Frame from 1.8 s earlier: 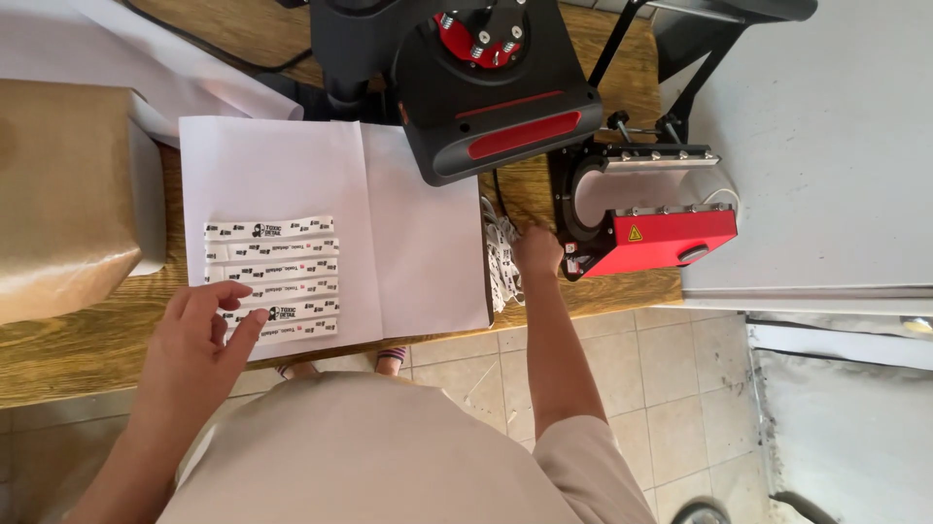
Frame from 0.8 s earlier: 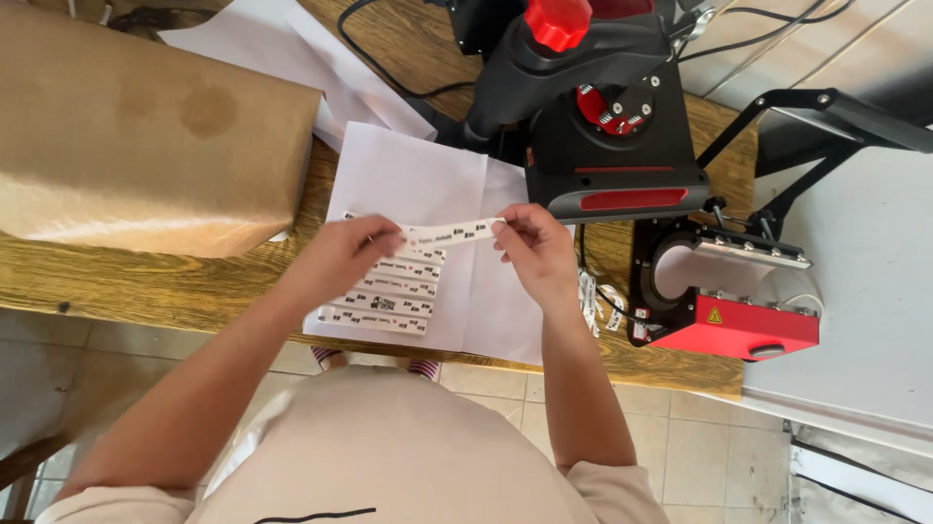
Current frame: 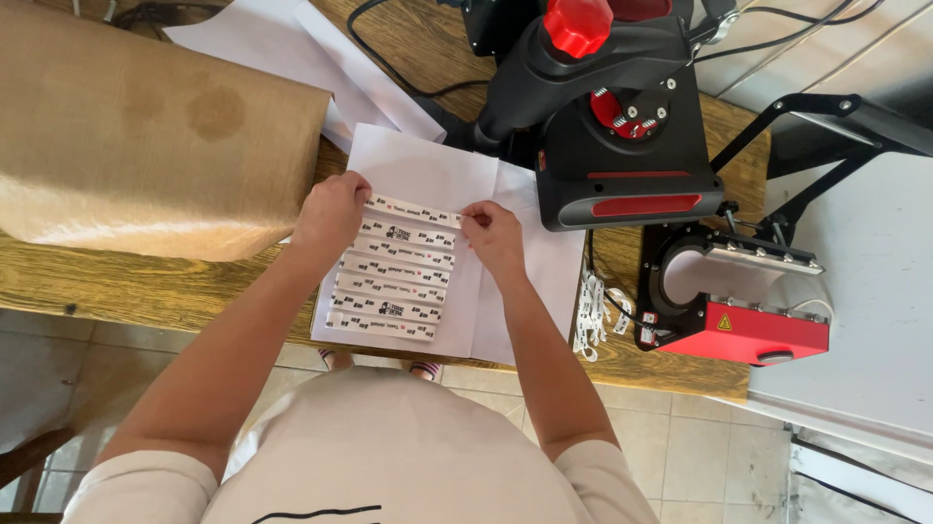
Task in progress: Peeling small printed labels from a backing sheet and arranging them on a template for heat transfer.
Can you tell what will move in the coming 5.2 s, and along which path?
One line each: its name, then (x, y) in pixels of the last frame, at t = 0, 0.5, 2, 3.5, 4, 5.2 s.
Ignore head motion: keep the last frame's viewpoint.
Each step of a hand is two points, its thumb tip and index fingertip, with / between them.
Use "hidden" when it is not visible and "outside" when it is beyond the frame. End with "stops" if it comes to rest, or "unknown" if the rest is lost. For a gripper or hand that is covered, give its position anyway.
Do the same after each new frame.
white printed fabric strip: hidden hidden (644, 310) (414, 192) stops
left hand: (365, 194)/(364, 194) (361, 198)/(355, 195) (399, 305)/(402, 284) (361, 172)/(366, 172) (365, 169)/(361, 152) (504, 344)/(525, 294)
right hand: (464, 221)/(462, 216) (459, 221)/(462, 216) (641, 328)/(642, 322) (459, 199)/(465, 193) (467, 202)/(480, 197) (540, 345)/(542, 329)

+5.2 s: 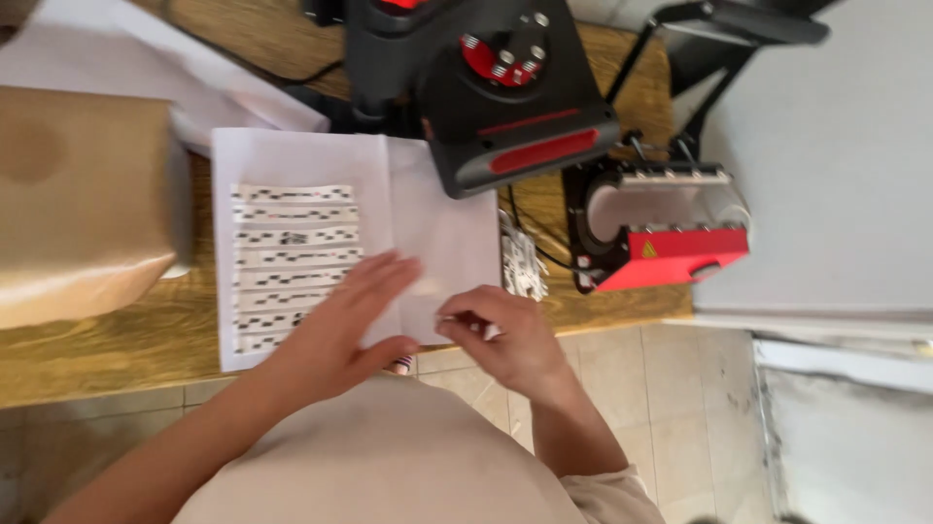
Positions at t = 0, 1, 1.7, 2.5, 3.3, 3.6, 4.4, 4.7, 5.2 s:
white printed fabric strip: (434, 295) (298, 166) (297, 173) stops
white printed fabric strip: hidden hidden hidden hidden (392, 287) (335, 194) (302, 149) stops
left hand: (404, 332)/(411, 275) (242, 165)/(245, 157) (239, 166)/(244, 166) (269, 318)/(270, 302) (363, 287)/(376, 292) (276, 200)/(286, 193) (251, 136)/(243, 128) (240, 135)/(244, 134) (246, 136)/(235, 129)
right hand: (449, 322)/(445, 306) (348, 161)/(349, 152) (344, 170)/(346, 163) (533, 269)/(543, 271) (414, 282)/(412, 268) (392, 191)/(387, 179) (349, 147)/(352, 139) (345, 148)/(350, 142) (352, 144)/(355, 136)

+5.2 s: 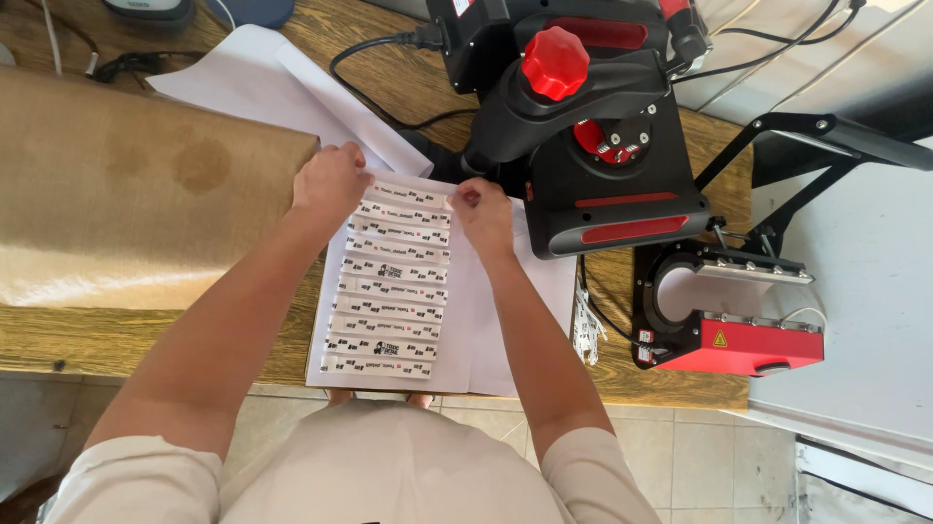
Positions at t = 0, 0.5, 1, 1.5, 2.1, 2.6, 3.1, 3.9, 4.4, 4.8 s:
white printed fabric strip: hidden hidden hidden (651, 359) (574, 404) (518, 384) stops
white printed fabric strip: hidden hidden hidden hidden hidden hidden hidden hidden (633, 361) (559, 390)
left hand: (367, 177)/(358, 169) (351, 272)/(344, 245) (427, 366)/(423, 347) (529, 406)/(533, 385) (512, 393)/(517, 381) (456, 372)/(456, 368) (447, 372)/(455, 364) (391, 358)/(396, 344) (462, 377)/(472, 362) (552, 412)/(557, 384)
right hand: (455, 198)/(459, 190) (633, 332)/(639, 325) (591, 362)/(604, 346) (645, 369)/(642, 362) (595, 391)/(595, 383) (540, 380)/(542, 376) (553, 377)/(559, 367) (588, 361)/(594, 360) (637, 375)/(644, 363) (591, 390)/(591, 379)

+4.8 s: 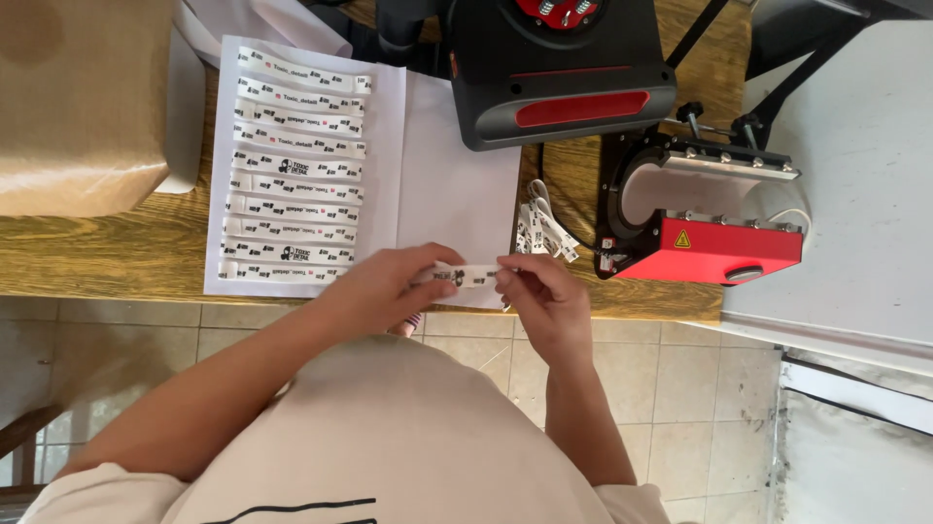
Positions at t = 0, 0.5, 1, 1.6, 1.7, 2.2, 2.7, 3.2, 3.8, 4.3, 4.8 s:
white printed fabric strip: (464, 275) (427, 257) (424, 255) (425, 258) (425, 258) (425, 258) (425, 255) (424, 261) stops
left hand: (448, 296)/(462, 269) (378, 250)/(381, 247) (368, 257)/(375, 247) (365, 275)/(373, 264) (367, 282)/(376, 274) (363, 281)/(377, 273) (374, 253)/(389, 241) (368, 260)/(382, 252) (384, 247)/(388, 234) (389, 249)/(396, 237) (429, 257)/(441, 237)
right hand: (502, 275)/(502, 263) (468, 257)/(472, 252) (465, 258)/(469, 252) (475, 274)/(481, 268) (469, 278)/(475, 272) (470, 280)/(475, 274) (465, 264)/(465, 249) (466, 265)/(465, 253) (525, 229)/(539, 225) (525, 221)/(540, 209) (538, 231)/(547, 229)

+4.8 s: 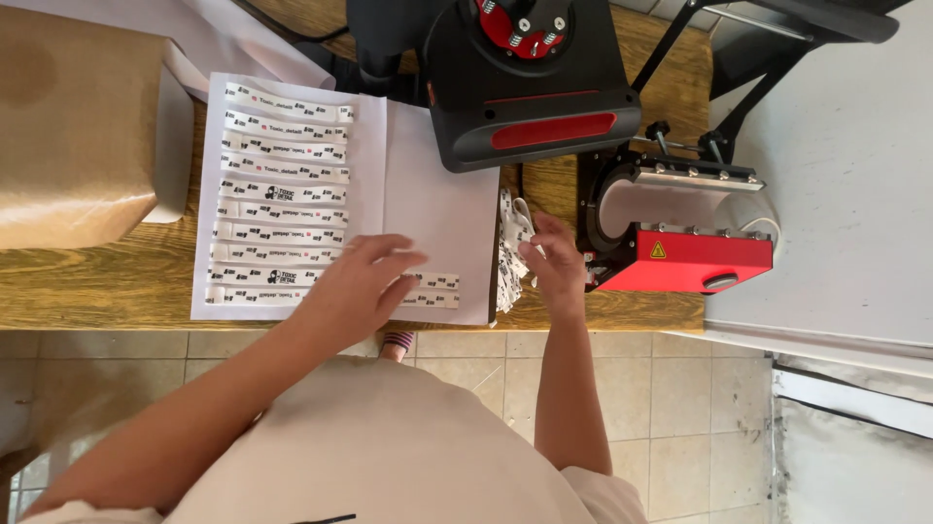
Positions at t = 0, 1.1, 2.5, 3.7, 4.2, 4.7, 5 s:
white printed fabric strip: (522, 227) (429, 238) (409, 259) stops
white printed fabric strip: hidden hidden hidden (552, 252) (551, 304) (424, 256) (416, 242)
left hand: (413, 274)/(425, 256) (405, 224)/(408, 190) (358, 248)/(364, 245) (408, 259)/(407, 245) (508, 289)/(515, 283) (367, 244)/(374, 242) (362, 234)/(368, 229)
right hand: (519, 248)/(529, 245) (466, 261)/(454, 260) (452, 261)/(453, 256) (565, 276)/(567, 270) (522, 283)/(528, 270) (471, 250)/(474, 245) (466, 243)/(468, 236)

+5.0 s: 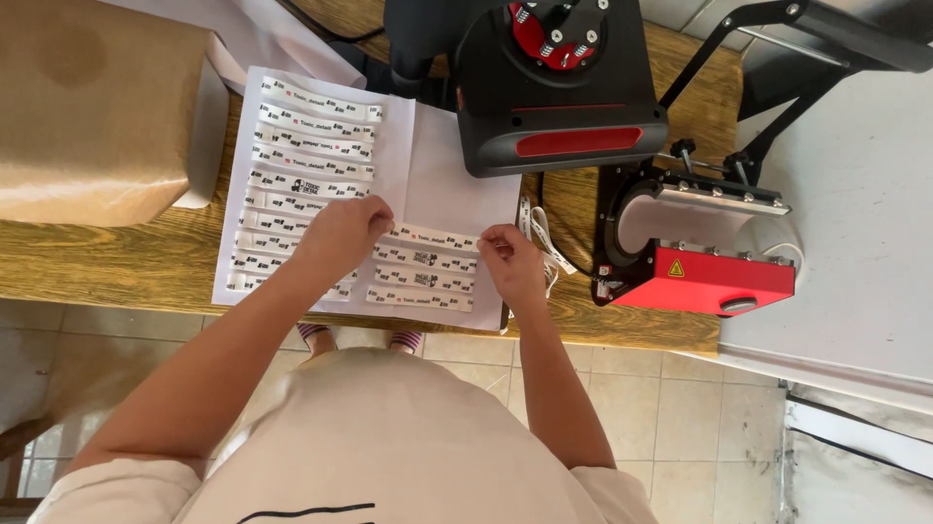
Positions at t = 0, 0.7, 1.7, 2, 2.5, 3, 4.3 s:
white printed fabric strip: hidden hidden (546, 255) (544, 261) (503, 272) (454, 227) (439, 220)
left hand: (380, 227)/(387, 223) (376, 224)/(380, 224) (367, 235)/(367, 218) (376, 244)/(376, 232) (491, 286)/(502, 225) (403, 227)/(408, 229) (382, 205)/(383, 204)
right hand: (482, 244)/(484, 237) (477, 246)/(478, 239) (566, 279)/(565, 281) (562, 269)/(562, 279) (519, 276)/(516, 263) (503, 233)/(505, 225) (493, 227)/(498, 218)

